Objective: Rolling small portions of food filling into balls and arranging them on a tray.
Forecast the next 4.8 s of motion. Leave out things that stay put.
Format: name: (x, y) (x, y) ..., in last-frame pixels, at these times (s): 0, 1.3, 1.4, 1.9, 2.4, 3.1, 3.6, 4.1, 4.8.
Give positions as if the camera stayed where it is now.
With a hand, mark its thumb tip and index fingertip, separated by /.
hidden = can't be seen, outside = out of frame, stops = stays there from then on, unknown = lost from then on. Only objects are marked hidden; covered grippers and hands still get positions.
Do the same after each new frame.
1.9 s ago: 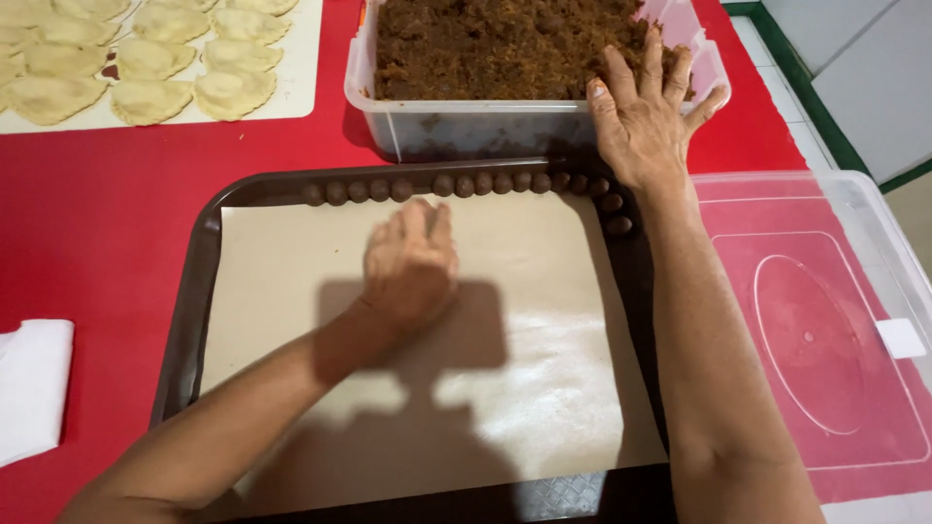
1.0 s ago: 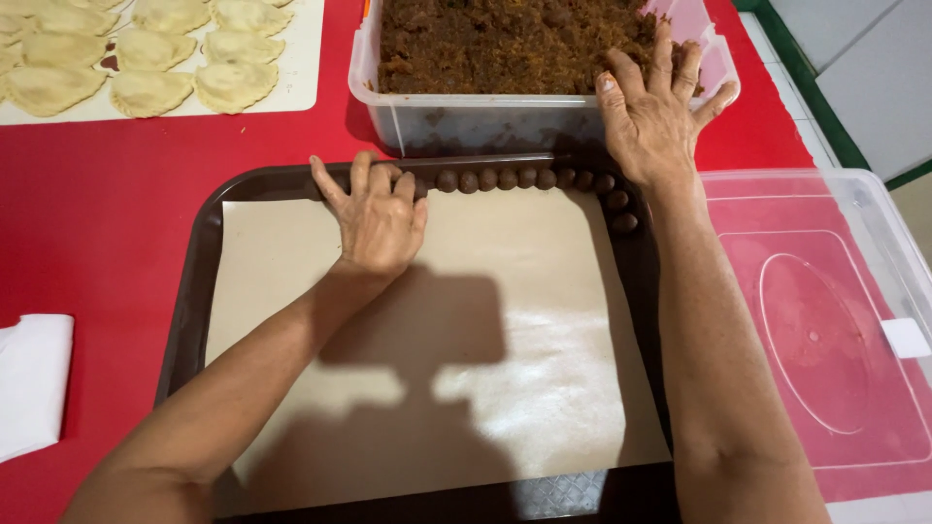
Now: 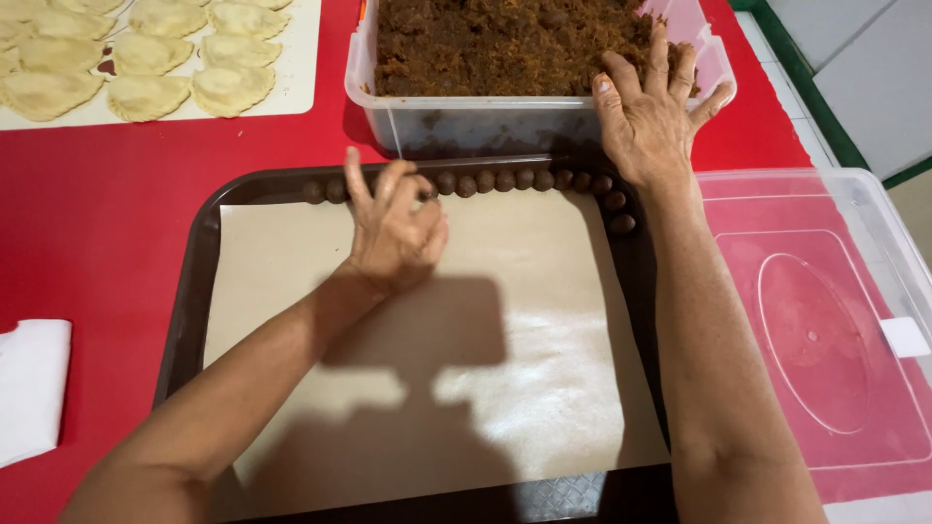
left hand: (440, 213)/(435, 200) (390, 210)/(388, 177) (383, 211)/(375, 180) (401, 224)/(397, 187) (430, 230)/(438, 192) (359, 220)/(342, 182) (352, 216)/(315, 180) (389, 227)/(358, 179) (377, 223)/(340, 179)
right hand: (603, 76)/(603, 54) (670, 79)/(679, 27) (715, 83)/(731, 40) (704, 86)/(727, 56) stops

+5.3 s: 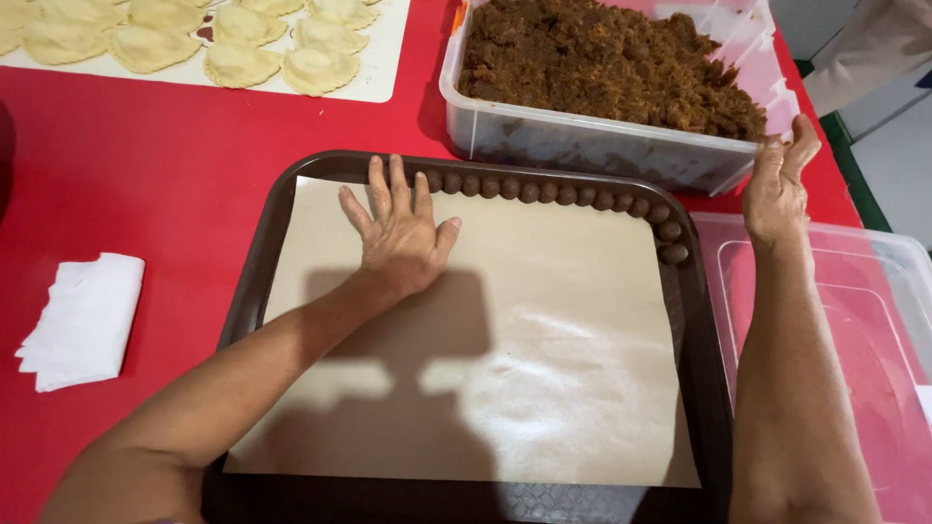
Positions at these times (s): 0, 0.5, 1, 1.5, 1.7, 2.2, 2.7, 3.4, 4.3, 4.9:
portion of brown filling: hidden hidden hidden hidden hidden hidden hidden hidden (553, 62) (253, 245)
left hand: (454, 216)/(417, 172) (419, 211)/(395, 168) (432, 213)/(393, 179) (358, 204)/(346, 178) (342, 193)/(336, 174) (355, 198)/(345, 185) (367, 196)/(359, 187) (360, 198)/(355, 194) (332, 181)/(353, 188) (247, 188)/(285, 210)
right hand: (778, 136)/(795, 115) (776, 139)/(794, 119) (775, 140)/(792, 121) (639, 66)/(637, 56) (592, 69)/(610, 57) (580, 87)/(605, 56) (570, 95)/(596, 73) (582, 94)/(600, 69) (563, 39)/(562, 45) (233, 269)/(225, 260)

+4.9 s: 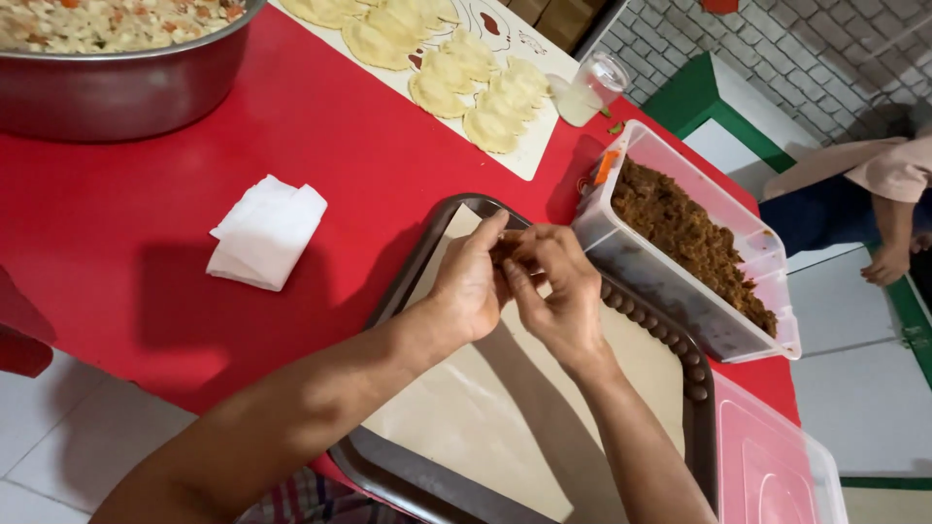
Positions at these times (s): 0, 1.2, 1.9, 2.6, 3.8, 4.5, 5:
portion of brown filling: (505, 250) (487, 269) (490, 270) (493, 272) (498, 274) (510, 277) (529, 311)
left hand: (507, 209)/(522, 236) (490, 242)/(502, 251) (509, 251)/(511, 258) (485, 231)/(516, 259) (506, 239)/(513, 250) (498, 231)/(539, 255) (515, 256)/(561, 285)
right hand: (505, 263)/(509, 255) (689, 256)/(703, 258) (697, 258)/(700, 265) (699, 257)/(701, 252) (512, 273)/(506, 265) (564, 290)/(562, 272) (533, 324)/(542, 288)

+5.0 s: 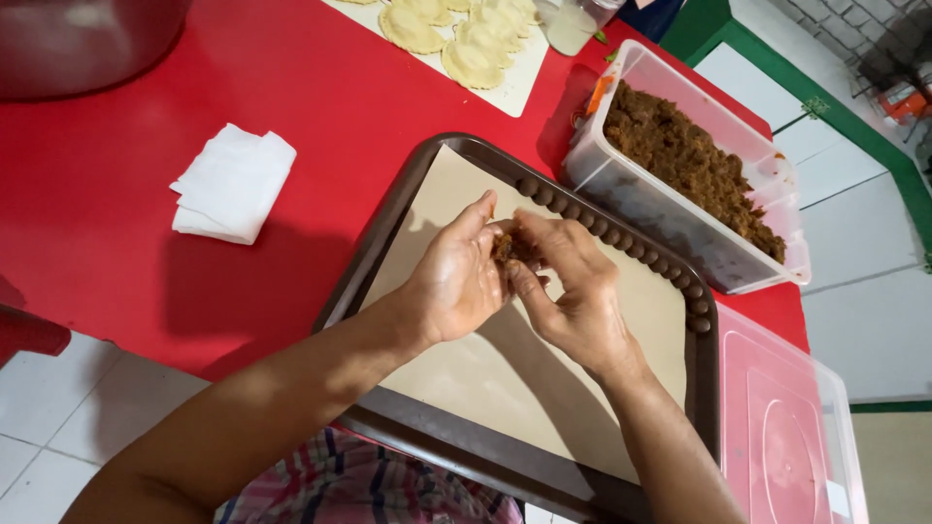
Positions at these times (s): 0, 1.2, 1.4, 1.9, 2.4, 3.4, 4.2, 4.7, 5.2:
portion of brown filling: (508, 249) (460, 280) (459, 280) (488, 282) (504, 278) (528, 293) (529, 312) (527, 304) (517, 316)
left hand: (492, 192)/(545, 221) (453, 224)/(508, 250) (446, 222)/(510, 246) (458, 212)/(518, 230) (507, 277)/(513, 250) (522, 295)/(526, 274) (525, 298)/(536, 304) (519, 286)/(530, 315) (526, 288)/(528, 325)
right hand: (511, 260)/(517, 220) (476, 295)/(480, 263) (497, 286)/(503, 253) (485, 290)/(489, 266) (505, 298)/(511, 273) (540, 301)/(538, 286) (538, 316)/(538, 305) (537, 317)/(535, 299) (530, 316)/(525, 313)

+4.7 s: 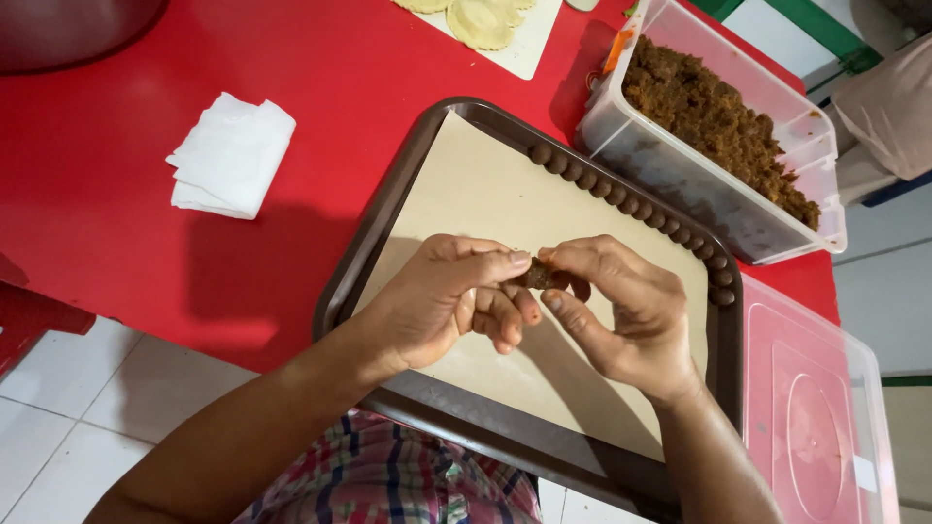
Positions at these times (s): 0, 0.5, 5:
portion of brown filling: (536, 274) (526, 287) (489, 287)
right hand: (547, 288)/(544, 268) (540, 287)/(533, 283) (575, 286)/(558, 247)

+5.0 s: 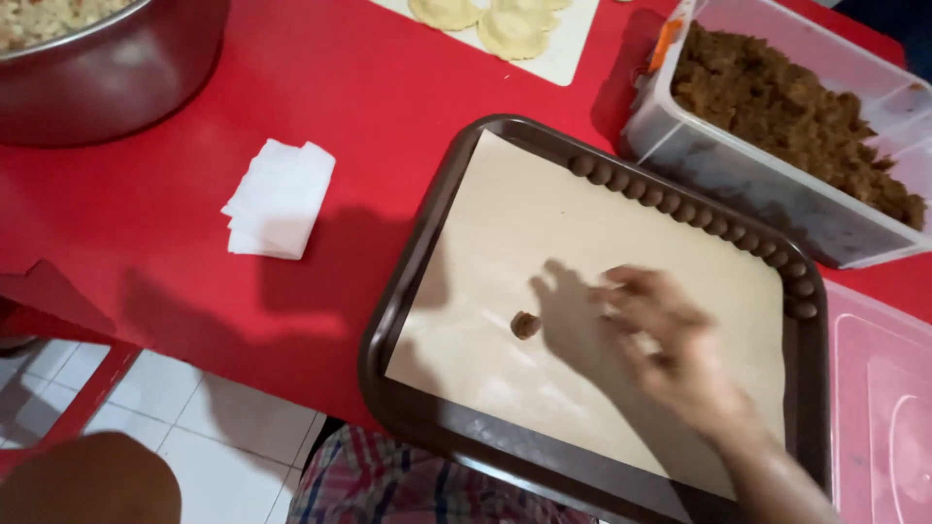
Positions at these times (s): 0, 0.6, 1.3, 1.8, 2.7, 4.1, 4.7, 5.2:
portion of brown filling: (524, 325) (550, 336) hidden hidden (593, 384) hidden (586, 360) hidden
right hand: (617, 323)/(597, 282) (543, 360)/(538, 320) (504, 345)/(504, 241) (529, 412)/(504, 302) (627, 359)/(568, 239) (559, 419)/(517, 298) (767, 355)/(694, 213) (561, 443)/(511, 316)

